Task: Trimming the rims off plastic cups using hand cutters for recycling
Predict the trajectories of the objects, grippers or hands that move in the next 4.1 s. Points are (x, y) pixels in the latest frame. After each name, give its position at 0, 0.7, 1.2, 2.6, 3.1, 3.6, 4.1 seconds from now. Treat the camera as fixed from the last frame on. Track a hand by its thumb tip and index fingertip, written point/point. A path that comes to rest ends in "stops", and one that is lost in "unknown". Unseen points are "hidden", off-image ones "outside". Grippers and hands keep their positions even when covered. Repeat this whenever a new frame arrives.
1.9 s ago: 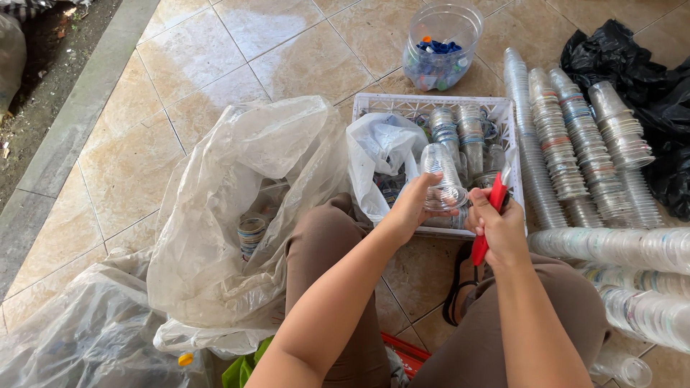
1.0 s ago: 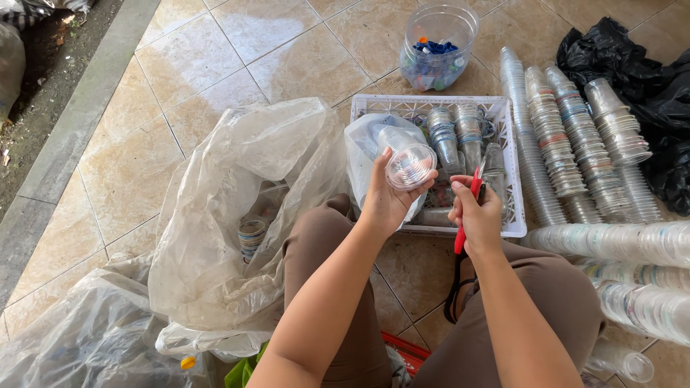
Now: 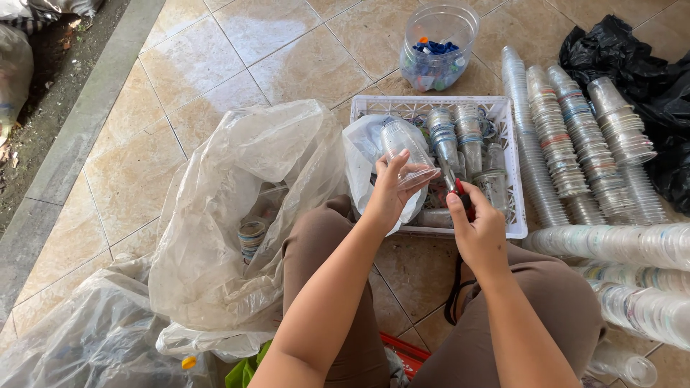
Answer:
red utility knife: (459, 192) (457, 193) (455, 194) (459, 208) (438, 198) (435, 197) (463, 192)
clear plastic cup: (406, 155) (407, 157) (405, 160) (410, 179) (390, 174) (394, 176) (384, 165)
left hand: (404, 150)/(393, 152) (413, 153)/(402, 153) (412, 152)/(406, 157) (396, 151)/(425, 169) (368, 153)/(406, 166) (374, 157)/(408, 174) (369, 152)/(391, 165)
right hand: (454, 192)/(454, 187) (454, 196)/(454, 193) (453, 198)/(448, 196) (439, 197)/(436, 188) (417, 195)/(416, 191) (416, 193)/(414, 183) (447, 179)/(445, 175)

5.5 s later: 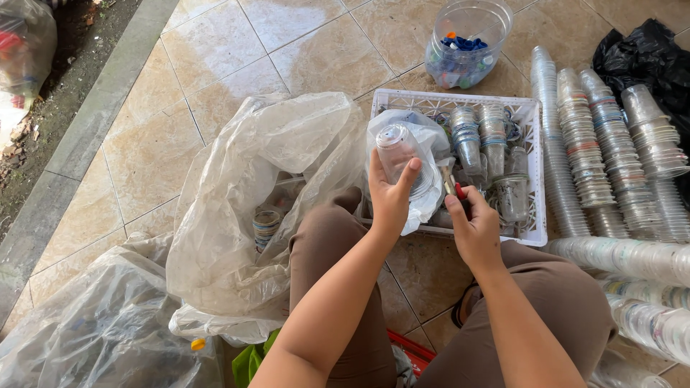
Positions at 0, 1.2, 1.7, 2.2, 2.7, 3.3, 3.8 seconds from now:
red utility knife: (459, 193) (460, 195) (457, 194) (453, 194) (449, 194) (456, 194) (449, 207)
left hand: (422, 159)/(404, 148) (418, 180)/(408, 152) (407, 158)/(408, 142) (396, 149)/(402, 140) (398, 148)/(398, 146) (401, 155)/(405, 152) (413, 156)/(395, 157)

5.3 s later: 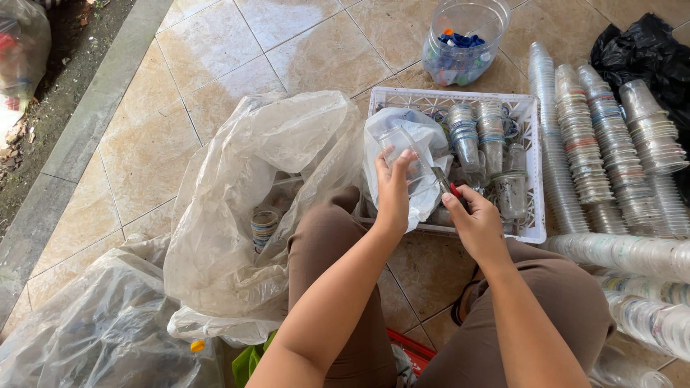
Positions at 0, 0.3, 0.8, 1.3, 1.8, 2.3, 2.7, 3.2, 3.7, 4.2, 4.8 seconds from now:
red utility knife: (454, 192) (454, 201) (450, 217) (449, 207) (450, 192) (452, 198) (450, 197) (471, 208) (483, 197) (488, 199) (480, 195)
clear plastic cup: (401, 156) (402, 153) (393, 154) (395, 153) (395, 154) (400, 147) (398, 150) (406, 162) (433, 178) (420, 177) (428, 181)
left hand: (405, 149)/(395, 147) (412, 152)/(402, 147) (399, 147)/(387, 149) (408, 146)/(391, 150) (411, 148)/(389, 151) (413, 147)/(394, 146) (410, 145)/(393, 150) (374, 142)/(395, 154) (420, 155)/(427, 171) (405, 153)/(412, 169) (422, 152)/(432, 166)
right hand: (448, 193)/(445, 208) (450, 191)/(447, 210) (445, 196)/(442, 215) (443, 194)/(443, 213) (442, 193)/(441, 208) (447, 193)/(445, 212) (443, 191)/(443, 210) (473, 176)/(458, 191) (462, 179)/(463, 180) (469, 175)/(475, 167) (459, 182)/(460, 181)

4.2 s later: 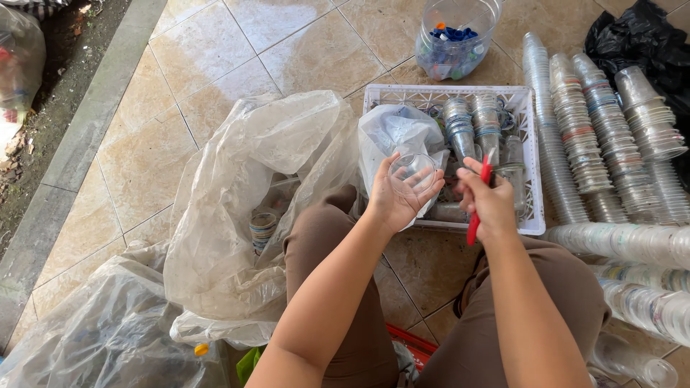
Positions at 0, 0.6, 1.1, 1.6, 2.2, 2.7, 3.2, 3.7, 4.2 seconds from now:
red utility knife: (481, 194) (472, 190) (476, 192) (496, 192) outside outside outside (654, 223) (515, 237)
clear plastic cup: (413, 175) (420, 178) (430, 183) (465, 172) outside outside outside hidden hidden
left hand: (396, 151)/(405, 166) (413, 150)/(424, 163) (421, 154)/(426, 169) (458, 202)/(446, 139) (488, 203)/(445, 146) (462, 175)/(429, 130) (451, 171)/(422, 130) (404, 163)/(387, 136) (307, 150)/(310, 136)
right hand: (461, 171)/(467, 162) (451, 177)/(452, 177) (462, 176)/(458, 175) (471, 183)/(485, 154) outside outside outside (629, 204)/(631, 192) (507, 230)/(511, 226)

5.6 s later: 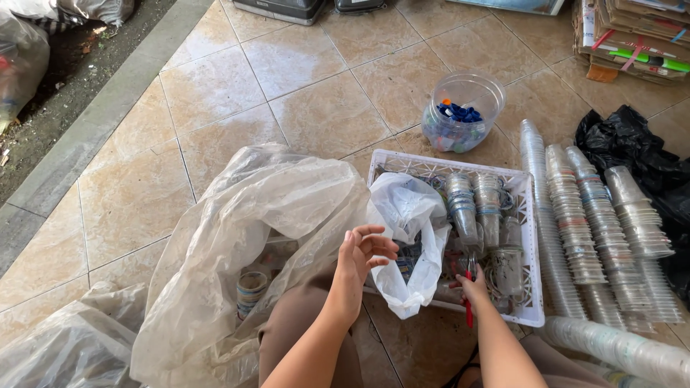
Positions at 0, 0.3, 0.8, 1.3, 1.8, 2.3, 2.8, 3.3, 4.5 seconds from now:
red utility knife: (469, 289) (473, 287) (487, 265) (488, 321) (523, 311) (499, 308) (478, 301) (470, 307) (489, 315)
clear plastic cup with purple lid remnant: (461, 266) (465, 266) (461, 261) (457, 281) (469, 292) (442, 275) (417, 259) (429, 271) (431, 278)
left hand: (349, 233)/(383, 230) (314, 226)/(352, 213) (334, 236)/(363, 225) (456, 322)/(454, 262) (472, 340)/(473, 272) (468, 304)/(445, 252) (428, 276)/(431, 236) (440, 277)/(447, 252) (438, 274)/(458, 258)
right hand: (460, 276)/(476, 264) (468, 271)/(475, 267) (473, 261)/(473, 264) (473, 329)/(463, 286) (488, 299)/(496, 282) (509, 287)/(486, 283) (483, 307)/(479, 293) (452, 311)/(466, 295) (469, 312)/(476, 294)

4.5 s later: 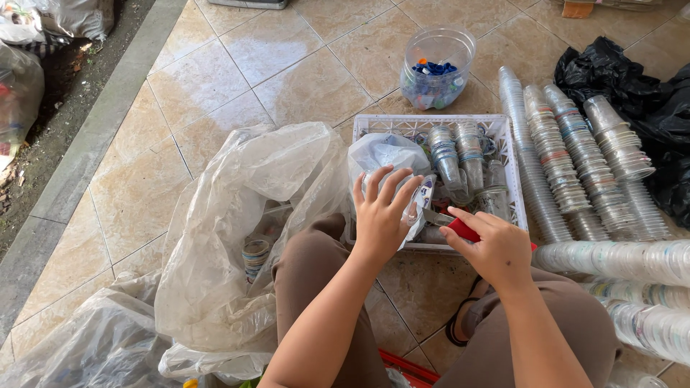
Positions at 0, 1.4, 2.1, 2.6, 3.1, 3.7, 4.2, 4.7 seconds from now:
clear plastic cup with purple lid remnant: (408, 204) (413, 205) (411, 207) (411, 211) (410, 211) (409, 218) (405, 219) (423, 229)
left hand: (411, 198)/(423, 175) (407, 211)/(429, 185) (404, 213)/(422, 182) (405, 220)/(424, 186) (411, 226)/(420, 187) (407, 238)/(416, 195) (401, 241)/(409, 198) (422, 256)/(425, 211)
right hand: (444, 227)/(452, 214) (443, 229)/(449, 219) (441, 222)/(449, 213) (439, 225)/(449, 212) (439, 225)/(449, 211) (445, 227)/(454, 219) (441, 231)/(447, 226) (432, 241)/(445, 228)

